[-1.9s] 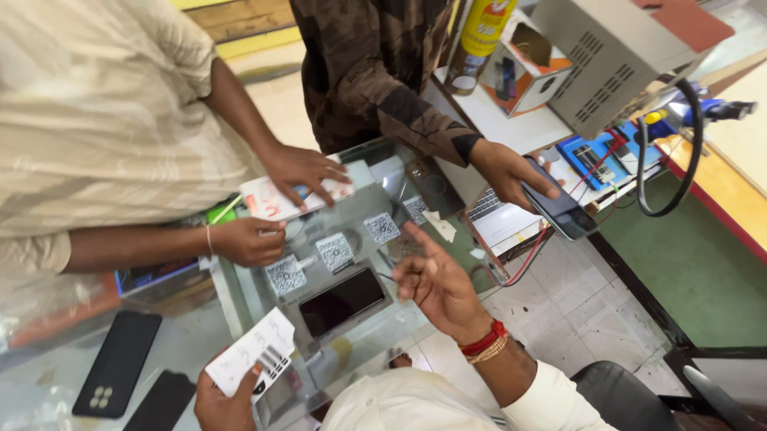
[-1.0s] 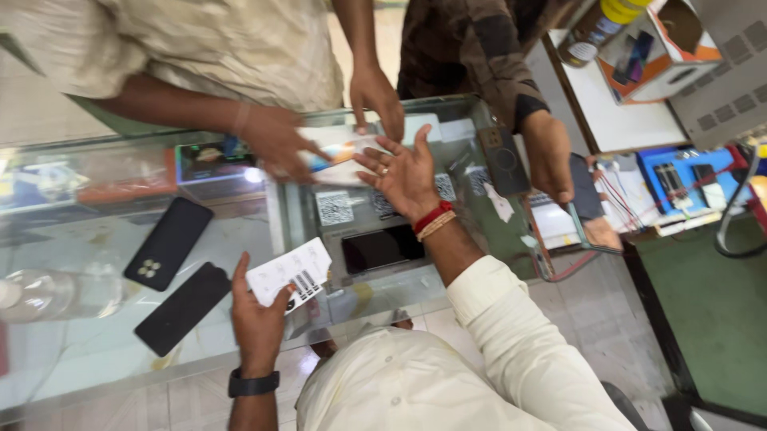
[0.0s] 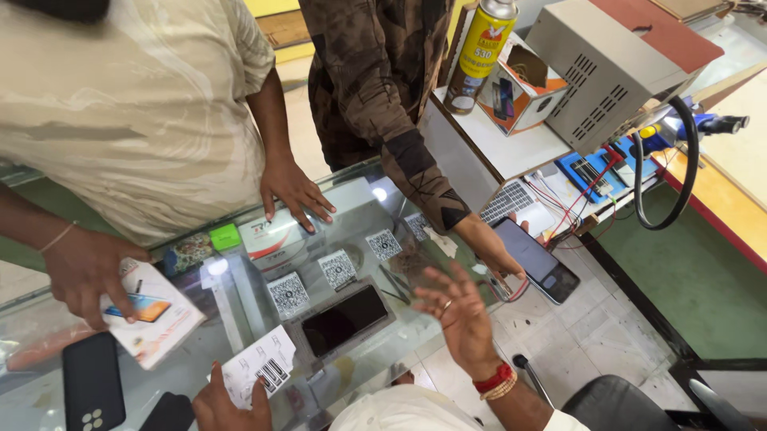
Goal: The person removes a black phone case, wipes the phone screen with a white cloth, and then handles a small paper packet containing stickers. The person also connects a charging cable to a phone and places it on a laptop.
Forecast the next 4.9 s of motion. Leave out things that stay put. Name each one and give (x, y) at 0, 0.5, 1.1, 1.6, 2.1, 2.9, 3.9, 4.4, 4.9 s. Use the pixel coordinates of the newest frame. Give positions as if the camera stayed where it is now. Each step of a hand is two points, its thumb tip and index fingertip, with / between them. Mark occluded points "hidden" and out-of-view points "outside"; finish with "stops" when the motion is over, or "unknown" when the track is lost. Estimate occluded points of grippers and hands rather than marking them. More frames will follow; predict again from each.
smartphone with teal edge: (536, 260) (528, 254) (516, 257) (469, 274) (455, 275) (443, 304) (405, 398) (414, 408) (500, 362)
left hand: (261, 374)/(211, 354) (268, 376)/(237, 359) (262, 333)/(301, 289) (242, 313)/(300, 270) (378, 331)/(355, 293) (83, 387)/(116, 338) (261, 376)/(267, 336) (365, 354)/(430, 391) (452, 370)/(483, 354)
right hand: (478, 303)/(448, 261) (549, 273)/(532, 267) (537, 276)/(522, 265) (495, 284)/(486, 281) (478, 282)/(468, 258) (465, 301)/(455, 273) (434, 390)/(422, 382) (433, 382)/(430, 358) (521, 364)/(514, 346)

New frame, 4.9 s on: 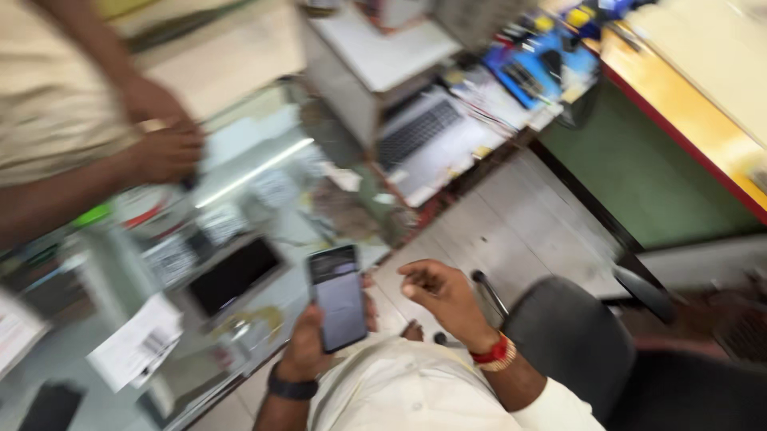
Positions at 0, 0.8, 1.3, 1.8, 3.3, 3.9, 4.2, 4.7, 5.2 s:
smartphone with teal edge: (338, 298) (467, 260) (482, 219) (476, 222) (482, 152) (478, 150) (486, 146) stops
white charging cable: hidden (486, 119) (486, 119) (500, 136) (531, 174) (533, 162) stops
left hand: (311, 311)/(364, 287) (503, 249)/(514, 245) (540, 203)/(519, 188) (534, 192)/(503, 188) (491, 110)/(519, 108) (490, 110)/(510, 109) (498, 104)/(521, 104) stops
right hand: (406, 290)/(402, 273) (530, 209)/(522, 220) (535, 118)/(533, 119) (521, 108)/(523, 111) (563, 167)/(555, 160) (550, 151)/(544, 154) (560, 149)/(550, 143) (558, 149)/(551, 154) (560, 147)/(555, 152)

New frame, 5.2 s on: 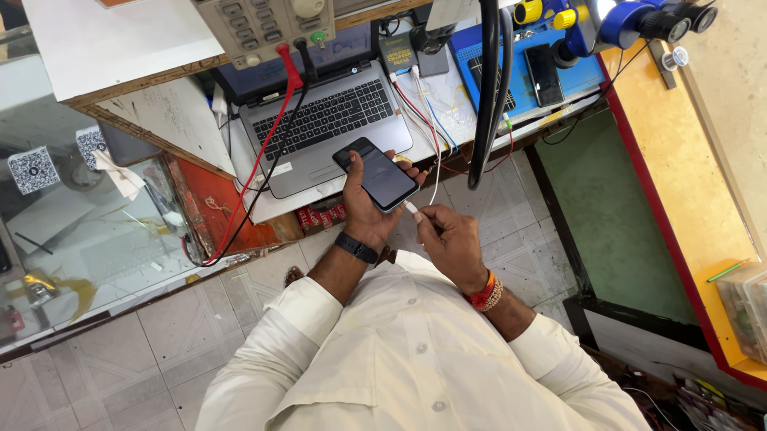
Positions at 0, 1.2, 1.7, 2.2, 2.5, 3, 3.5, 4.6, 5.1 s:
smartphone with teal edge: (376, 174) (418, 195) (461, 128) (448, 100) (448, 100) (448, 100) (448, 100) (448, 100) hidden
white charging cable: (429, 204) (437, 187) (449, 187) (437, 190) stops
left hand: (347, 145)/(392, 148) (445, 193)/(450, 180) (320, 277)/(320, 276) (274, 333)/(261, 332) (209, 382)/(199, 381) (58, 411)/(45, 414) outside outside outside
right hand: (418, 217)/(416, 219) (406, 222)/(434, 186) (450, 132)/(486, 123) (411, 137)/(433, 128) (305, 297)/(318, 277) (139, 355)/(152, 350) outside outside outside

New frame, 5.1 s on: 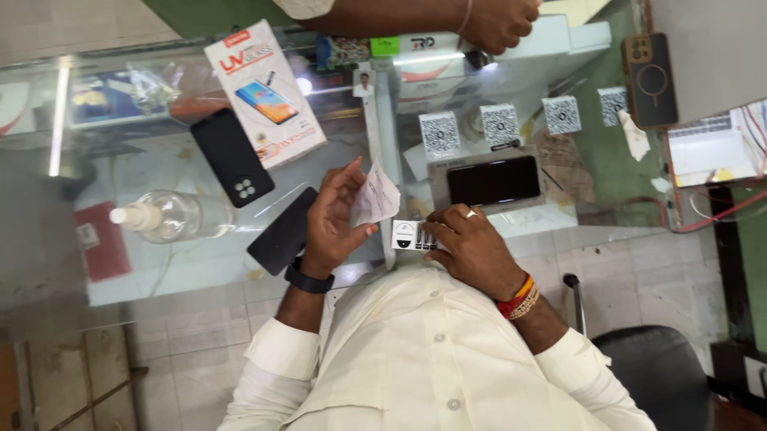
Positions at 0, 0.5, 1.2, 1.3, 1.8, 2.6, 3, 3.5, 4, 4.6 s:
white paper toolkit packet: (375, 198) (399, 213) (416, 210) (413, 211) (408, 243) (403, 243) (405, 244) (417, 239) (411, 236) (368, 214)
small pale cleaning cloth: hidden hidden hidden hidden hidden hidden hidden hidden (458, 235) (481, 202)
left hand: (378, 225)/(356, 160) (386, 223)/(405, 206) (411, 225)/(409, 215) (410, 227)/(409, 217) (397, 236)/(404, 232) (393, 241)/(399, 241) (390, 240)/(396, 235) (401, 242)/(408, 231) (403, 227)/(405, 225) (382, 223)/(374, 212)
right hand: (426, 256)/(423, 224) (406, 207)/(409, 173) (424, 204)/(428, 194) (420, 217)/(427, 204) (420, 246)/(428, 231) (427, 262)/(418, 250) (423, 262)/(416, 256) (431, 255)/(430, 245) (459, 238)/(465, 233) (507, 194)/(511, 193)

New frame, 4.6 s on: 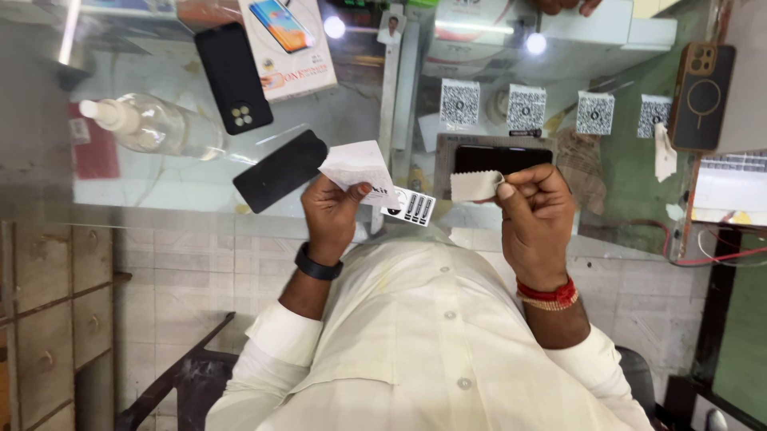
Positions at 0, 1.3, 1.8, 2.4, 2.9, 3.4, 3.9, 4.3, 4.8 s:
white paper toolkit packet: (360, 172) (368, 193) (373, 172) (398, 161) (410, 196) (413, 213) (436, 230) stops
small pale cleaning cloth: (476, 186) (449, 223) (427, 183) (432, 199) (436, 216) hidden hidden hidden hidden
left hand: (371, 185)/(365, 171) (377, 201)/(367, 185) (377, 188)/(378, 177) (400, 196)/(400, 191) (381, 200)/(385, 195) (402, 242)/(401, 202) (453, 275)/(466, 212) (436, 268)/(461, 210) (423, 237)/(441, 212)
right hand: (505, 184)/(510, 184) (448, 233)/(450, 205) (409, 200)/(413, 182) (413, 186)/(412, 179) (451, 227)/(441, 221) (440, 229)/(437, 224) (445, 258)/(447, 246) (438, 256)/(442, 246) (435, 244)/(426, 233)

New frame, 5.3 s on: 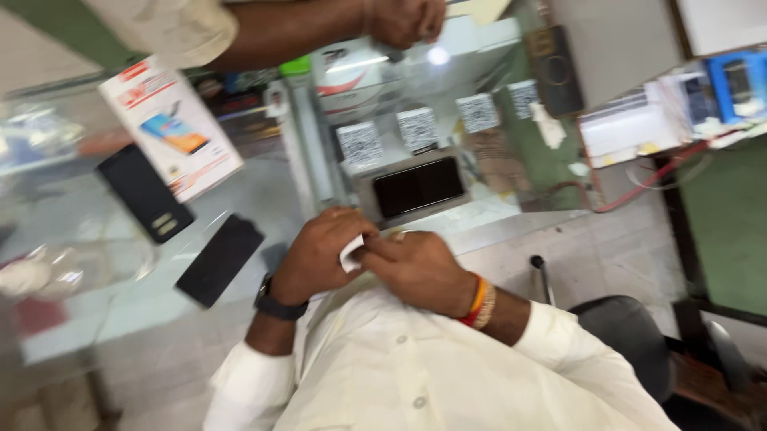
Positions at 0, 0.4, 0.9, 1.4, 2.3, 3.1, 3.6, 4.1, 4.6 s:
white paper toolkit packet: (352, 253) (335, 258) (307, 255) (297, 264) (253, 306) (234, 311) (226, 313) hidden hidden
small pale cleaning cloth: hidden (394, 258) (372, 247) (377, 245) (406, 229) (386, 265) (370, 264) (406, 249) (396, 266)
left hand: (370, 260)/(373, 233) (366, 260)/(349, 235) (349, 264)/(318, 223) (349, 285)/(308, 225) (176, 310)/(248, 236) (235, 363)/(266, 344) (178, 308)/(185, 290) (265, 307)/(269, 314) (375, 266)/(375, 243)
right hand: (377, 268)/(362, 259) (428, 188)/(405, 204) (381, 239)/(386, 227) (391, 229)/(393, 225) (413, 238)/(425, 218) (404, 253)/(403, 239) (393, 253)/(392, 246) (427, 254)/(430, 233) (418, 247)/(411, 235)

